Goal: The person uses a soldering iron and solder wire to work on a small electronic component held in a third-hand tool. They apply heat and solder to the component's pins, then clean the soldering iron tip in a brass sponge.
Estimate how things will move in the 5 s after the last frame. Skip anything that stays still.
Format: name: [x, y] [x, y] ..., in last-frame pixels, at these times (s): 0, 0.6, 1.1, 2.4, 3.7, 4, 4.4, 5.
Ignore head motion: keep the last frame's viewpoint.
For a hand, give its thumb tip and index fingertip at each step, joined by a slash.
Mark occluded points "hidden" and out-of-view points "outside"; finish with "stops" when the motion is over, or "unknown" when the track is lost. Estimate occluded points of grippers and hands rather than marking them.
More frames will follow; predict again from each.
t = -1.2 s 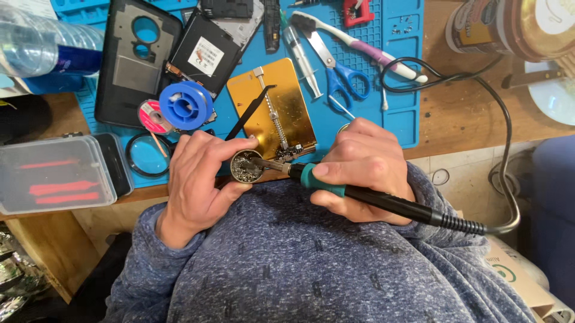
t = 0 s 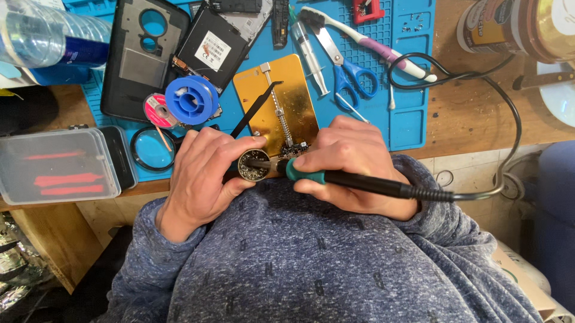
black soldering iron with teal grip: [341, 178] [334, 193] [335, 194] [341, 193] [345, 189] [358, 167] [405, 164] [373, 178]
round brass sponge tip cleaner: [253, 165] [251, 165] [251, 166] [255, 162] [264, 163] [248, 165] [230, 172] [252, 179]
left hand: [251, 188]/[261, 140] [248, 190]/[256, 139] [248, 190]/[256, 140] [254, 185]/[259, 136] [264, 185]/[266, 136] [249, 185]/[251, 137] [243, 198]/[231, 141] [263, 206]/[254, 154]
right hand: [299, 188]/[296, 169] [292, 194]/[295, 174] [291, 198]/[294, 175] [298, 193]/[302, 172] [298, 187]/[309, 175] [317, 177]/[321, 153] [391, 176]/[383, 151] [339, 185]/[344, 165]

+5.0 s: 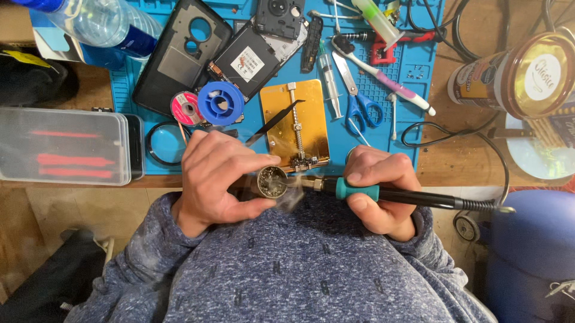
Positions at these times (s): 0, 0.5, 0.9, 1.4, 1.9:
black soldering iron with teal grip: [383, 193] [410, 187] [428, 198] [485, 213] [532, 240]
round brass sponge tip cleaner: [271, 182] [266, 177] [267, 174] [266, 176] [255, 184]
left hand: [280, 208]/[276, 160] [273, 195]/[269, 151] [276, 192]/[271, 149] [279, 189]/[263, 153] [270, 199]/[250, 162]
right hand: [352, 196]/[357, 180] [397, 193]/[395, 176] [409, 211]/[417, 196] [473, 219]/[476, 207] [497, 228]/[493, 223]

